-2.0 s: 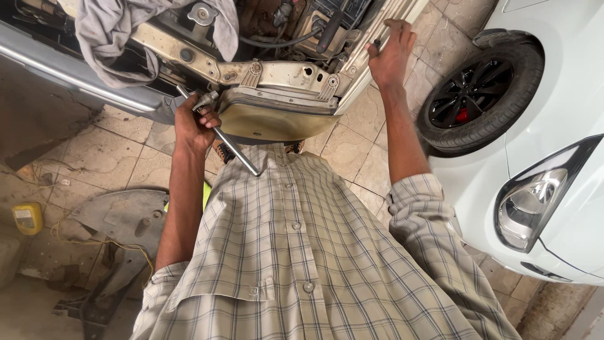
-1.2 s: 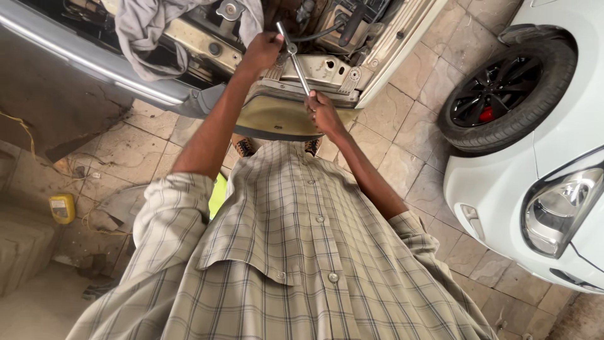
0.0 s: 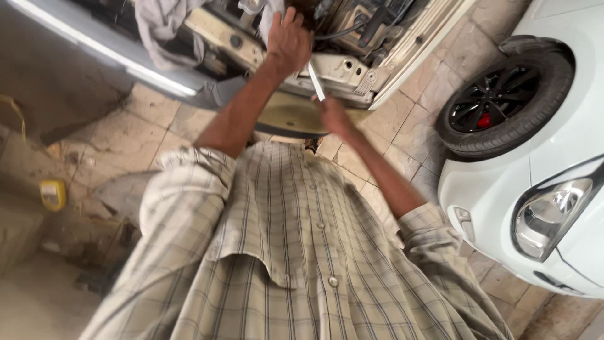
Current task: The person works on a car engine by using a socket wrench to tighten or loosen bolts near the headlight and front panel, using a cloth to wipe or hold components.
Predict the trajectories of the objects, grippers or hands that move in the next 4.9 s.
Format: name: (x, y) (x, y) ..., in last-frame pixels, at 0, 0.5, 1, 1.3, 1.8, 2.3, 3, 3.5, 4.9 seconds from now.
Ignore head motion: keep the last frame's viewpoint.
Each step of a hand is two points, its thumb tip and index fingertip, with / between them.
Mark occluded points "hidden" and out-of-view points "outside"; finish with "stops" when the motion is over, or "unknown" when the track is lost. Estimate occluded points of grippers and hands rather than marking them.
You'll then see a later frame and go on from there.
chrome T-handle socket wrench: (313, 76) (314, 33) (244, 19) (257, 69) (301, 88) (321, 46) (257, 49) (303, 60) (316, 63)
left hand: (312, 38)/(299, 38) (290, 53)/(284, 63) (294, 68)/(298, 78) (293, 122)/(284, 130) (309, 38)/(308, 13) (292, 40)/(281, 56) (268, 78)/(257, 82) (306, 36)/(296, 16) (296, 28)/(283, 33)
right hand: (314, 98)/(316, 96) (323, 33)/(330, 13) (242, 21)/outside (240, 84)/(226, 72) (312, 124)/(298, 121) (343, 42)/(345, 43) (252, 57)/(245, 47) (311, 111)/(308, 100) (327, 104)/(334, 95)

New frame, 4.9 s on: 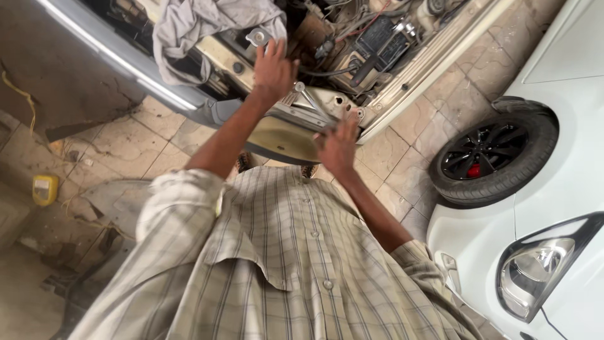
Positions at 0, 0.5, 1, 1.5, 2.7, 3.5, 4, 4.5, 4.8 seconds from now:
chrome T-handle socket wrench: (311, 100) (288, 54) (277, 111) (316, 88) (309, 106) (289, 98) (310, 95) (278, 51) (256, 90)
left hand: (298, 67)/(286, 69) (303, 116)/(300, 109) (296, 124)/(299, 113) (307, 85)/(289, 82) (303, 74)/(297, 74) (320, 129)/(316, 119) (301, 65)/(287, 71) (298, 100)/(297, 104) (283, 145)/(277, 140)
right hand: (317, 138)/(325, 130) (281, 41)/(286, 46) (268, 130)/(261, 113) (325, 91)/(332, 97) (320, 140)/(315, 130) (282, 101)/(277, 87) (317, 127)/(317, 114) (277, 54)/(276, 39) (253, 99)/(248, 91)

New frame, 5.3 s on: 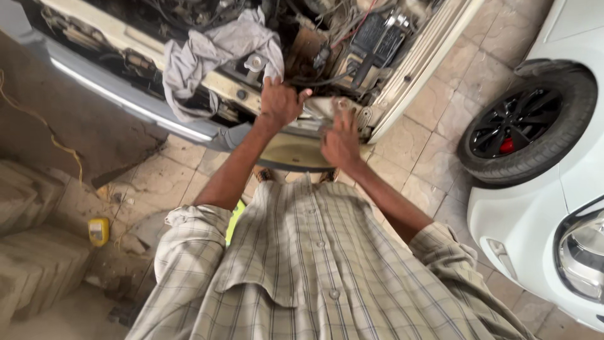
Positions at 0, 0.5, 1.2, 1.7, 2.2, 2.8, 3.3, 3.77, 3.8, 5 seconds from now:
chrome T-handle socket wrench: (313, 110) (268, 82) (309, 131) (311, 106) (321, 76) (297, 73) (341, 84) (385, 137) (386, 139) (349, 142)
left hand: (306, 94)/(288, 101) (323, 137)/(318, 142) (294, 79)/(290, 81) (283, 73)/(277, 88) (282, 99)/(281, 107) (293, 124)/(273, 107) (293, 118)/(271, 104) (305, 98)/(307, 90) (304, 99)/(306, 91) (303, 94)/(295, 89)
right hand: (329, 136)/(325, 134) (271, 89)/(271, 78) (309, 138)/(302, 129) (339, 118)/(335, 112) (300, 94)/(290, 92) (307, 75)/(296, 75) (324, 75)/(323, 70) (374, 113)/(370, 108) (376, 115)/(372, 110) (328, 141)/(329, 121)

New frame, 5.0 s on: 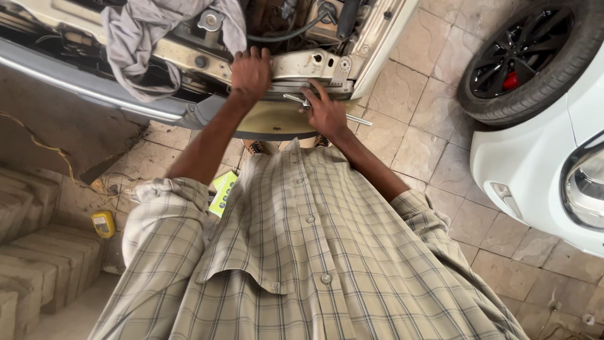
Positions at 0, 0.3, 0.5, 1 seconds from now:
left hand: (269, 62)/(261, 57) (270, 57)/(261, 69) (268, 51)/(261, 64) (272, 64)/(270, 58)

